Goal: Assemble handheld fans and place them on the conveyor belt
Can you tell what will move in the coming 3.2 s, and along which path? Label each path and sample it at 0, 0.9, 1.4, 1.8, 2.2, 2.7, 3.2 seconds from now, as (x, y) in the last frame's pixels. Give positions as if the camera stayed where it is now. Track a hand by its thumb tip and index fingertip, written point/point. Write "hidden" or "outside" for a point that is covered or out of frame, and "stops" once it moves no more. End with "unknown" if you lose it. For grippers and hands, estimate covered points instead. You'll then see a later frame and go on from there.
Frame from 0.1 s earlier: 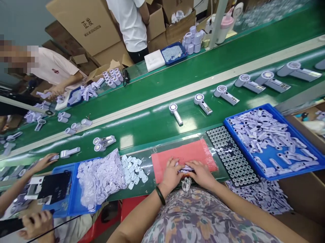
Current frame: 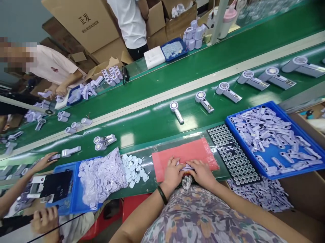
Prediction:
lavender handheld fan: (185, 168) (161, 119) (166, 119) stops
lavender handheld fan: (105, 144) (105, 144) (111, 145) (116, 142) (175, 161) (184, 162) (180, 164)
small lavender handle cover: hidden (257, 146) (222, 146) (199, 147) (196, 150) (195, 151) (184, 162)
left hand: (183, 170)/(186, 165) (157, 118)/(163, 115) (110, 148)/(110, 143) (123, 138)/(120, 134) (170, 162)/(171, 158) (183, 165)/(182, 159) (184, 165)/(185, 161)
right hand: (189, 169)/(185, 162) (261, 144)/(262, 145) unknown

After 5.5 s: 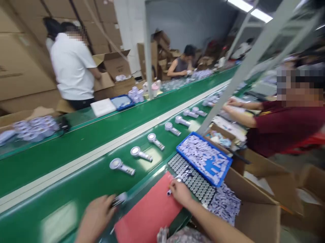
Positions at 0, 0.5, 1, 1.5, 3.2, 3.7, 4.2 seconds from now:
lavender handheld fan: (115, 202) (153, 214) (152, 214) (155, 215) (127, 172) stops
lavender handheld fan: outside outside outside outside outside (144, 225) (149, 229)
small lavender handle cover: hidden hidden hidden hidden hidden (160, 197) (155, 222)
left hand: (117, 206)/(121, 200) (155, 222)/(151, 209) (153, 214)/(154, 210) (154, 218)/(156, 212) outside (149, 231)/(143, 219) (156, 227)/(152, 220)

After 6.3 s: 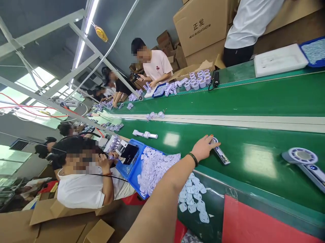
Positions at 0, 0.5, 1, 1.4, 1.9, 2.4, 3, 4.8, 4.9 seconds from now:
lavender handheld fan: (219, 151) (231, 148) stops
lavender handheld fan: (151, 136) (153, 131) (188, 168) outside (269, 239) (259, 229) (265, 242) (225, 151) (226, 151)
small lavender handle cover: hidden hidden (289, 225) (285, 224) (297, 223) (271, 239) outside hidden hidden
left hand: (207, 147)/(216, 144) (163, 129)/(160, 126) unknown

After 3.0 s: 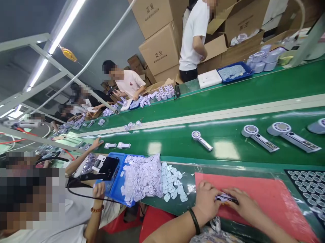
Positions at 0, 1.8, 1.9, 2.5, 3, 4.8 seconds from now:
lavender handheld fan: (222, 198) (189, 140) (191, 140) (197, 141) (198, 142) (212, 134)
lavender handheld fan: (124, 145) (124, 145) (124, 145) (124, 145) (124, 145) (205, 173)
small lavender handle cover: hidden (259, 184) (252, 184) (242, 175) (242, 175) (228, 171)
left hand: (223, 200)/(222, 194) (187, 149)/(195, 145) (188, 149)/(196, 145) (196, 137)/(198, 132) (195, 142)/(198, 141) (197, 175)/(198, 167)
right hand: (226, 197)/(221, 188) (257, 189)/(259, 188) (252, 189)/(254, 188) (213, 149)/(212, 145) (199, 144)/(200, 141) (235, 177)/(237, 176)

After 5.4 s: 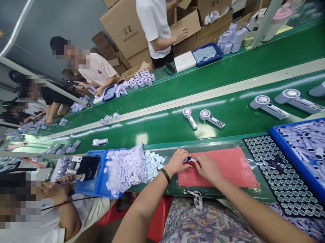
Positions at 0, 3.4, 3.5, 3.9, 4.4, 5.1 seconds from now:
lavender handheld fan: (188, 160) (184, 119) stops
lavender handheld fan: (100, 142) (170, 150) (192, 159) (202, 161) (198, 162) (201, 164)
small lavender handle cover: hidden hidden (216, 151) (219, 152) (201, 162) (204, 164)
left hand: (193, 167)/(192, 157) (169, 154)/(168, 147) (188, 162)/(189, 155) (201, 165)/(199, 156) (201, 162)/(200, 161) (199, 165)/(202, 162)

